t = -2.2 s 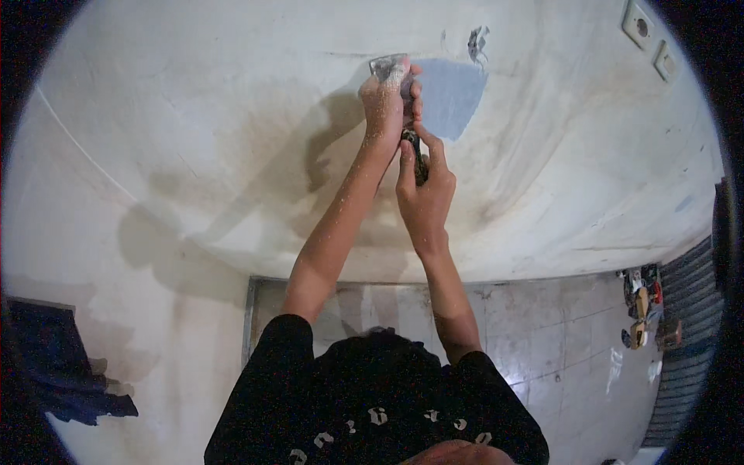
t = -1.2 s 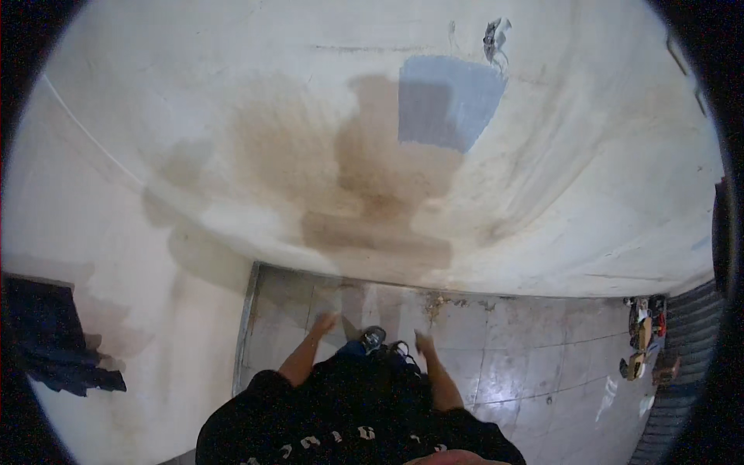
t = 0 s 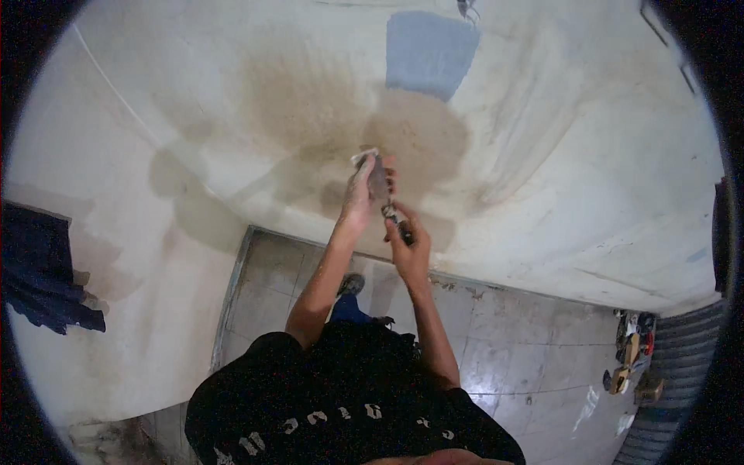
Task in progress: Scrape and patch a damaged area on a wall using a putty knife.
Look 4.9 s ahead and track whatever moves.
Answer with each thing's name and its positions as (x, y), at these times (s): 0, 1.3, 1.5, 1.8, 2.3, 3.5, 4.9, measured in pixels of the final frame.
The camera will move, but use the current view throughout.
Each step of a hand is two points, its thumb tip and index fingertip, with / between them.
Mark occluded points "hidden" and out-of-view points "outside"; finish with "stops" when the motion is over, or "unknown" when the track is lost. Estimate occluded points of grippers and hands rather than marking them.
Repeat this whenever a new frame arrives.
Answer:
metal putty knife with dark handle: (385, 198) (419, 143) (421, 147) (397, 138) (402, 140) (423, 131) (390, 154)
left hand: (368, 151)/(388, 154) (399, 95)/(416, 118) (396, 100)/(414, 118) (371, 104)/(384, 109) (379, 100)/(397, 111) (304, 218)/(315, 222) (389, 104)/(400, 117)
right hand: (388, 218)/(395, 200) (427, 163)/(436, 154) (427, 162)/(432, 145) (406, 153)/(406, 134) (417, 159)/(419, 142) (431, 142)/(435, 128) (397, 175)/(391, 170)

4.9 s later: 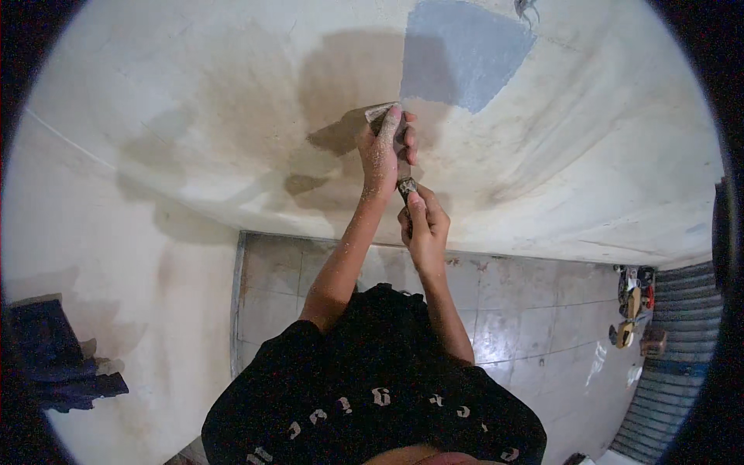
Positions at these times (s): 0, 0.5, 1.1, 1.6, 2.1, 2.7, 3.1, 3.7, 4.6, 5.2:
metal putty knife with dark handle: (402, 165) (403, 164) (398, 163) (395, 165) (394, 168) (397, 159) (396, 158) (399, 145) (396, 130) (390, 133)
left hand: (396, 104)/(410, 117) (405, 99)/(415, 117) (405, 94)/(414, 112) (399, 99)/(408, 118) (400, 100)/(407, 117) (400, 95)/(408, 114) (402, 86)/(410, 105) (406, 63)/(415, 84) (403, 53)/(412, 76) (400, 57)/(409, 79)
right hand: (413, 190)/(404, 182) (408, 189)/(398, 182) (403, 186)/(392, 181) (399, 187)/(390, 181) (398, 189)/(391, 179) (401, 183)/(393, 175) (400, 180)/(393, 172) (403, 166)/(400, 150) (399, 160)/(405, 131) (394, 159)/(402, 133)

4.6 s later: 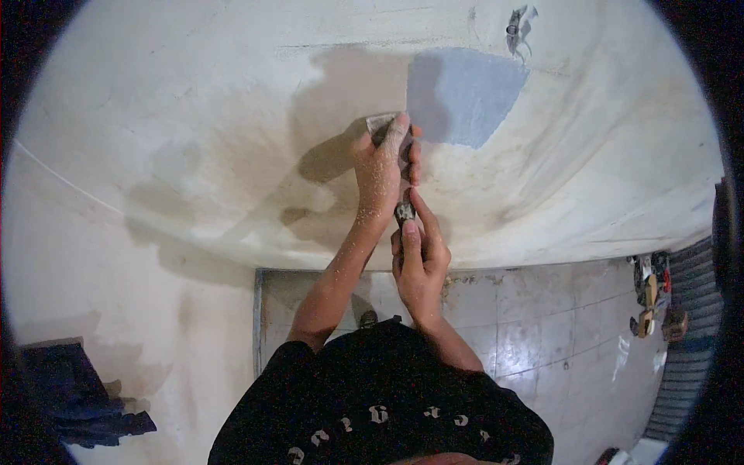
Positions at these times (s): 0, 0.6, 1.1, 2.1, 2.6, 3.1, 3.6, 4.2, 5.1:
metal putty knife with dark handle: (405, 188) (399, 191) (406, 190) (403, 175) (479, 348) (436, 238) (420, 206) (410, 205) (403, 234)
left hand: (404, 108)/(415, 130) (400, 112)/(411, 133) (404, 109)/(415, 129) (397, 107)/(405, 129) (316, 382)/(306, 380) (349, 247)/(357, 236) (401, 152)/(410, 145) (401, 133)/(416, 145) (405, 159)/(418, 171)
right hand: (410, 218)/(413, 186) (406, 218)/(410, 189) (414, 221)/(417, 191) (418, 203)/(413, 190) (475, 349)/(476, 349) (444, 262)/(448, 245) (424, 231)/(430, 205) (409, 235)/(416, 210) (397, 256)/(411, 234)

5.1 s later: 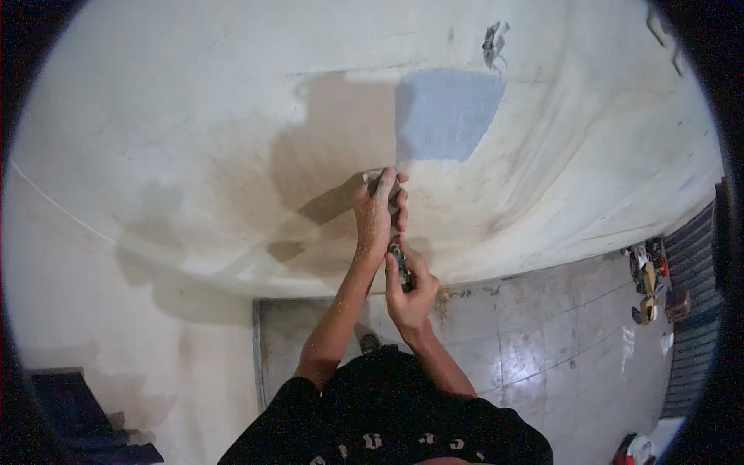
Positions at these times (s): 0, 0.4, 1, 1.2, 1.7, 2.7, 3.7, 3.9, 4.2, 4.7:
metal putty knife with dark handle: (395, 230) (396, 227) (399, 221) (400, 222) (398, 215) (400, 205) (401, 223) (405, 214) (404, 214) (406, 203)
left hand: (391, 163)/(404, 173) (392, 164)/(404, 174) (393, 161)/(405, 173) (394, 160)/(406, 172) (395, 155)/(405, 167) (394, 144)/(407, 158) (396, 152)/(408, 165) (396, 146)/(409, 159) (398, 147)/(410, 160) (399, 139)/(411, 153)
right hand: (392, 251)/(403, 230) (392, 254)/(403, 233) (397, 245)/(406, 226) (397, 246)/(405, 227) (396, 242)/(405, 223) (401, 237)/(408, 220) (400, 242)/(408, 224) (402, 239)/(411, 220) stops

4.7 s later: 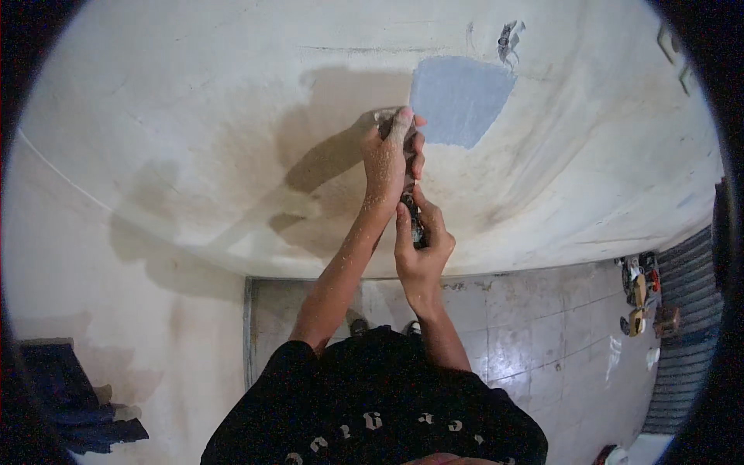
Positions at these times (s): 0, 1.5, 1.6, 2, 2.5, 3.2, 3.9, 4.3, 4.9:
metal putty knife with dark handle: (409, 180) (418, 145) (420, 148) (420, 154) (404, 265) (425, 287) (450, 204) (447, 205) (453, 204)
left hand: (408, 115)/(418, 130) (414, 74)/(427, 90) (415, 76)/(429, 92) (418, 69)/(432, 88) (326, 273)/(327, 269) (330, 299)/(335, 298) (451, 152)/(458, 156) (456, 148)/(461, 164) (464, 140)/(468, 156)
right hand: (403, 213)/(414, 193) (414, 181)/(426, 158) (415, 182)/(427, 159) (416, 175)/(430, 153) (414, 286)/(420, 272) (423, 299)/(423, 299) (448, 227)/(441, 220) (442, 226)/(433, 221) (445, 224)/(440, 218)

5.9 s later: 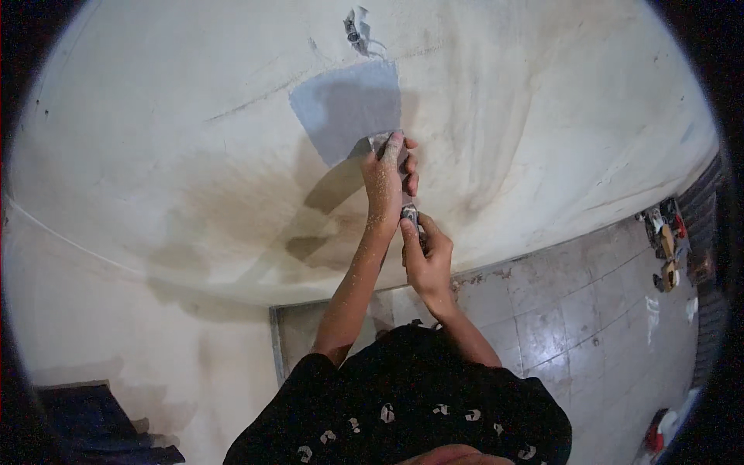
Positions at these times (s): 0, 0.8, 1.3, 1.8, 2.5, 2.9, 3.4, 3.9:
metal putty knife with dark handle: (407, 195) (410, 197) (412, 187) (416, 134) (380, 239) (356, 221) stops
left hand: (397, 131)/(411, 146) (397, 130)/(410, 145) (399, 115)/(413, 129) (392, 66)/(413, 82) (356, 205)/(376, 198) (330, 169)/(353, 169) (328, 165)/(349, 171) (323, 160)/(346, 165)
right hand: (405, 219)/(403, 215) (412, 225)/(420, 208) (417, 213)/(424, 198) (421, 182)/(429, 162) (395, 252)/(387, 249) (367, 241)/(368, 219) stops

